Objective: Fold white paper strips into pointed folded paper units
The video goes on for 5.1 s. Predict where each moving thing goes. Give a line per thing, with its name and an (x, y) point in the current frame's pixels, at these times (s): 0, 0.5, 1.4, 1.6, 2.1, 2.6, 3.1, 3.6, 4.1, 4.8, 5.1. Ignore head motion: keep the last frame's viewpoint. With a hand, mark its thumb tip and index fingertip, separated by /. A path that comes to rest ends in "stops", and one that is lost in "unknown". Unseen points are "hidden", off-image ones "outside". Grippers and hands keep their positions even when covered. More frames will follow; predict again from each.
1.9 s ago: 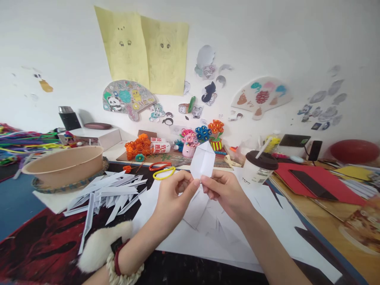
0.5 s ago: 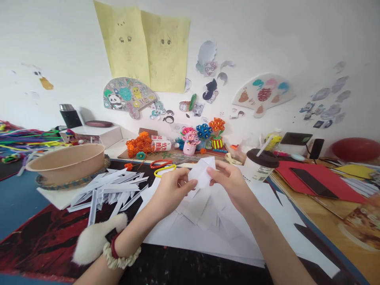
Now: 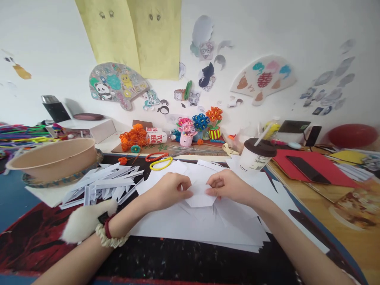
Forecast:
pointed white folded paper: (200, 194) (202, 199) (203, 200) stops
left hand: (191, 193)/(188, 196) (194, 196)/(193, 194) (191, 193)/(202, 196) (194, 192)/(201, 199) (198, 195)/(201, 200) (197, 196)/(200, 199) (197, 198)/(196, 203) (197, 200)/(195, 207) (196, 199)/(195, 206) (195, 203)/(202, 196) (194, 202)/(200, 199)
right hand: (204, 195)/(208, 192) (208, 194)/(209, 196) (219, 191)/(208, 198) (217, 196)/(210, 204) (215, 197)/(216, 211) (216, 197)/(212, 206) (216, 198)/(214, 208) (216, 198)/(216, 210) (216, 195)/(213, 206) (220, 196)/(207, 199) (216, 195)/(210, 201)

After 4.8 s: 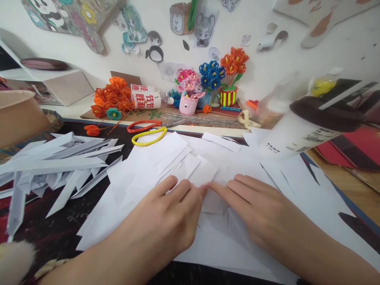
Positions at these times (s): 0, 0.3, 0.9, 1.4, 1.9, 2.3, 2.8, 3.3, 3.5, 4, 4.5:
pointed white folded paper: (210, 200) (210, 201) (210, 201) (206, 199) (217, 183) (200, 156) (206, 160) (213, 166) (207, 180) (210, 207) (204, 207)
left hand: (193, 203)/(206, 191) (192, 202)/(201, 194) (187, 194)/(197, 193) (175, 198)/(206, 198) (196, 194)/(198, 193) (212, 175)/(205, 177) (212, 168)/(192, 177) (206, 169)/(184, 179) (205, 189)/(191, 179) (199, 209)/(189, 210) (185, 208)/(190, 210)
right hand: (237, 198)/(213, 194) (230, 196)/(218, 198) (241, 197)/(214, 194) (239, 198)/(213, 202) (225, 192)/(217, 174) (200, 177)/(200, 178) (207, 184)/(213, 190) (217, 191)/(225, 193) (219, 215)/(234, 203) (221, 208)/(229, 208) (218, 204)/(225, 208)

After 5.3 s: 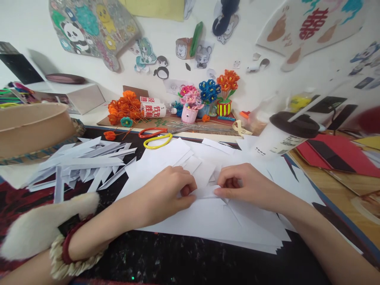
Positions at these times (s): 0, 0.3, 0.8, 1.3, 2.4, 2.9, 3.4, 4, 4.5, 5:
left hand: (192, 197)/(191, 201) (193, 191)/(191, 197) (196, 193)/(189, 198) (195, 190)/(189, 196) (192, 185)/(195, 189) (191, 184)/(197, 194) (192, 194)/(195, 198) (197, 206)/(204, 197) (196, 207)/(204, 199) (196, 199)/(203, 193)
right hand: (214, 193)/(221, 196) (214, 192)/(222, 195) (214, 192)/(221, 195) (213, 194)/(221, 197) (215, 187)/(212, 189) (222, 184)/(207, 190) (222, 188)/(211, 196) (224, 187)/(212, 189) (222, 188)/(210, 193) (231, 185)/(211, 190)

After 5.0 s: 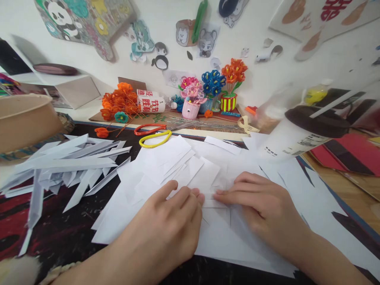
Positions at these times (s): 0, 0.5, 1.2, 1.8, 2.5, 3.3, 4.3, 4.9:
pointed white folded paper: (211, 202) (209, 201) (208, 201) (213, 202) (206, 197) (207, 196) (197, 166) (197, 166)
left hand: (198, 210)/(206, 201) (193, 217)/(204, 196) (191, 216)/(202, 197) (189, 210)/(203, 200) (200, 203)/(200, 194) (197, 202)/(189, 204) (187, 165)/(186, 172) (185, 165)/(188, 172)
right hand: (239, 193)/(215, 199) (233, 196)/(212, 195) (233, 198)/(213, 197) (244, 194)/(215, 193) (216, 204)/(214, 199) (224, 206)/(209, 205) (211, 163)/(206, 174) (208, 162)/(214, 173)

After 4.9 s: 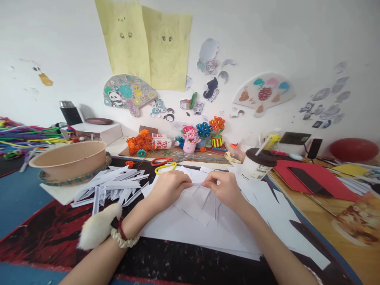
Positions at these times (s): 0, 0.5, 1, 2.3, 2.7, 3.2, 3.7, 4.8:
pointed white folded paper: (197, 184) (197, 185) (127, 157) hidden hidden hidden hidden hidden
white paper strip: hidden hidden hidden (203, 168) (208, 172) (203, 174) (202, 172) (192, 171)
left hand: (189, 183)/(191, 188) (189, 184)/(189, 188) (124, 159)/(123, 161) (202, 180)/(204, 181) (204, 180)/(204, 177) (205, 180)/(198, 168) (206, 175)/(196, 164) (200, 170)/(194, 175)
right hand: (203, 182)/(207, 189) (203, 183)/(208, 191) (208, 174)/(206, 182) (208, 174)/(199, 161) (208, 181)/(201, 159) (208, 183)/(203, 168) (210, 172)/(207, 168) (207, 177)/(205, 174)

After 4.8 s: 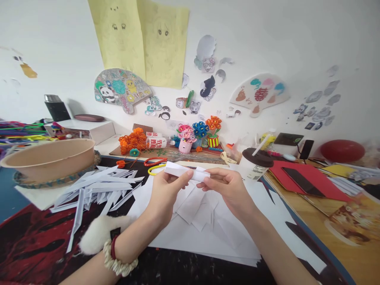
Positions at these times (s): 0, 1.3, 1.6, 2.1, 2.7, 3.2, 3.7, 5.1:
white paper strip: (187, 172) (188, 172) (192, 171) (197, 170) (198, 170) (200, 171) (199, 173) (198, 180)
left hand: (195, 171)/(189, 176) (196, 171)/(190, 176) (192, 168)/(190, 170) (189, 167)/(186, 179) (188, 167)/(187, 173) (191, 169)/(190, 168) (188, 173)/(187, 177) (194, 181)/(193, 189)
right hand: (202, 178)/(201, 176) (204, 176)/(203, 181) (210, 172)/(208, 178) (211, 171)/(211, 176) (211, 171)/(210, 176) (213, 171)/(211, 171) (212, 173)/(209, 171) (202, 181)/(202, 195)

